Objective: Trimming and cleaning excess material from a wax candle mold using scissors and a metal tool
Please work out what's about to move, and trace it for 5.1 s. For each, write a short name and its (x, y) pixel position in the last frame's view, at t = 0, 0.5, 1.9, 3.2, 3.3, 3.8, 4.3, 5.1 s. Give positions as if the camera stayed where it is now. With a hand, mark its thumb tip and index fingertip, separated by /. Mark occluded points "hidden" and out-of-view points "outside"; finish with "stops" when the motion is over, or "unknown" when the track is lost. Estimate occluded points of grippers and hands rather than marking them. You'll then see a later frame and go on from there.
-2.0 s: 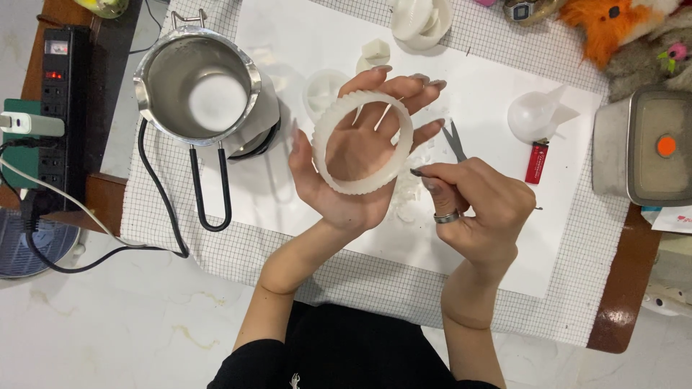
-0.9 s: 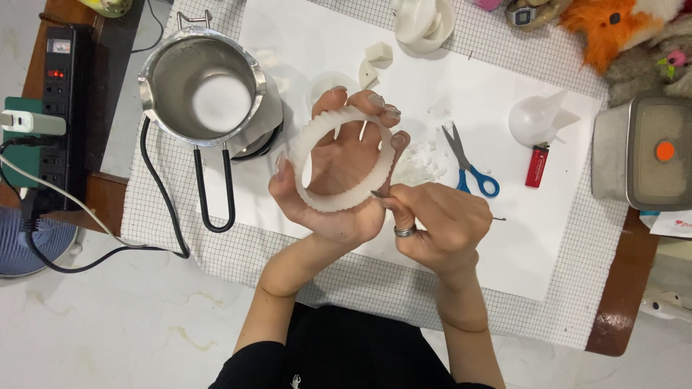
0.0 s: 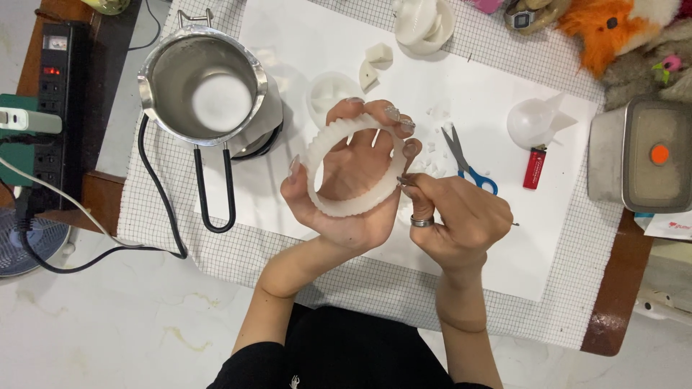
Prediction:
thin metal carving tool: (402, 179) (403, 176) (397, 185) (393, 193) (393, 194) (380, 202) (389, 188) (381, 194)
left hand: (298, 167)/(355, 113) (298, 164)/(348, 117) (289, 173)/(348, 123) (296, 176)/(364, 119) (295, 177)/(364, 120) (290, 168)/(354, 108) (290, 167)/(351, 114) (285, 173)/(344, 118)
right hand: (419, 178)/(415, 186) (425, 183)/(411, 174) (416, 180)/(406, 189) (426, 186)/(404, 192) (430, 190)/(404, 194) (415, 195)/(398, 203) (424, 183)/(402, 188) (409, 190)/(396, 196)

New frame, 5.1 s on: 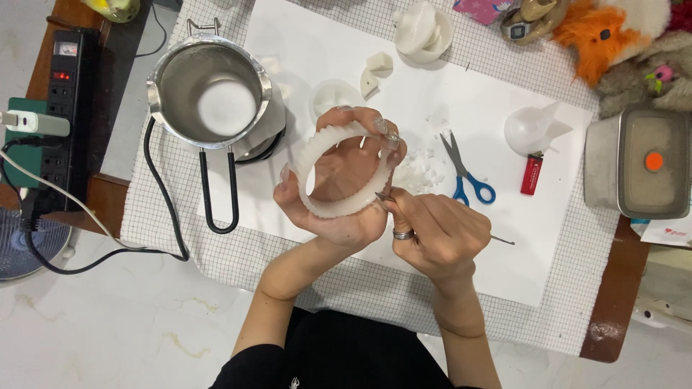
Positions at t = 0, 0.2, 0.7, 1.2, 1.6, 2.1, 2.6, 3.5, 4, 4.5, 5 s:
white ridged wax ring: (344, 170) (343, 169) (346, 166) (345, 166) (350, 161) (370, 150) (359, 161) (358, 168) (341, 169) stops
thin metal carving tool: (381, 197) (379, 197) (379, 194) (377, 193) (388, 197) (421, 174) (408, 180) (401, 185) (387, 190) (373, 199) (370, 203)
left hand: (288, 175)/(345, 122) (289, 174)/(347, 121) (297, 174)/(347, 118) (303, 177)/(343, 124) (299, 165)/(341, 114) (313, 137)/(361, 76) (306, 166)/(365, 100) (311, 175)/(357, 110) (292, 178)/(339, 126) (295, 181)/(339, 123) (307, 184)/(339, 126)
right hand: (407, 193)/(394, 199) (407, 192)/(393, 198) (402, 194)/(394, 194) (409, 194)/(390, 190) (396, 200)/(398, 188) (431, 173)/(427, 171) (437, 178)/(416, 182) (418, 181)/(417, 190) (400, 193)/(402, 193) (387, 203)/(391, 200) (382, 208)/(385, 199)

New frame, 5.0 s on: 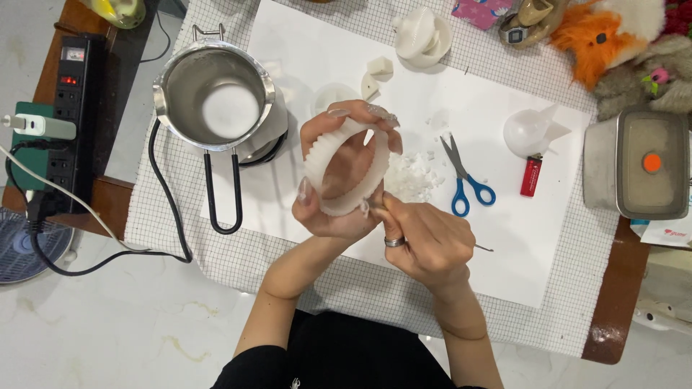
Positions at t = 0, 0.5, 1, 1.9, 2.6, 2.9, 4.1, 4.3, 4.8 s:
white ridged wax ring: (346, 166) (355, 133) (379, 143) (362, 167) (367, 158) (362, 155) (393, 125) (388, 133) (388, 143)
thin metal carving tool: (371, 203) (415, 190) (426, 180) (383, 191) (397, 182) (376, 192) (465, 171) (485, 177) (484, 176)
left hand: (310, 183)/(342, 126) (297, 132)/(359, 67) (330, 134)/(376, 67) (319, 181)/(361, 126) (327, 169)/(366, 111) (321, 163)/(359, 106) (342, 86)/(417, 85) (356, 97)/(433, 102) (361, 96)/(437, 114)
right hand: (384, 208)/(386, 199) (415, 185)/(435, 196) (434, 179)/(428, 178) (405, 195)/(394, 197) (414, 186)/(408, 188) (414, 208)/(393, 192) (479, 174)/(477, 181) (495, 174)/(495, 165) (505, 181)/(490, 173)

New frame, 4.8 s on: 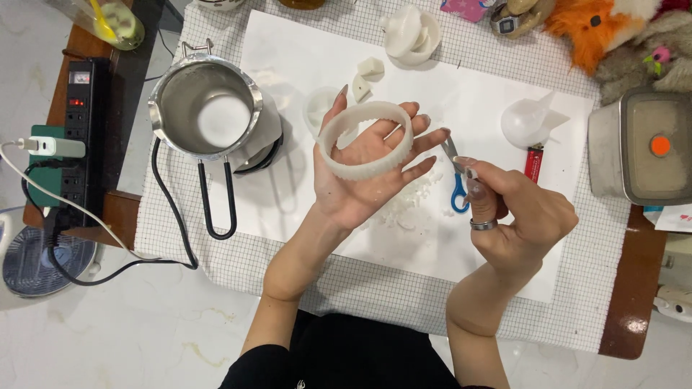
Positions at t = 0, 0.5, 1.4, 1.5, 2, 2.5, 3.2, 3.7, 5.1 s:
white ridged wax ring: (365, 140) (367, 138) (345, 149) (342, 151) (352, 150) (338, 162) (335, 157) (332, 155) (338, 151)
thin metal carving tool: (463, 168) (441, 176) (387, 175) (385, 176) (393, 174) (380, 188) (382, 181) (384, 178) (378, 177)
left hand: (336, 97)/(411, 109) (323, 92)/(387, 76) (300, 117)/(353, 94) (297, 118)/(350, 95) (295, 110)/(372, 69) (291, 146)/(345, 87) (287, 137)/(338, 83) (282, 134)/(328, 83) (293, 124)/(343, 78)
right hand: (483, 171)/(470, 164) (447, 171)/(447, 171) (396, 174)/(396, 181) (394, 174)/(394, 181) (402, 171)/(404, 177) (395, 181)/(388, 193) (406, 176)/(394, 187) (405, 171)/(397, 185) (405, 169)/(392, 180)

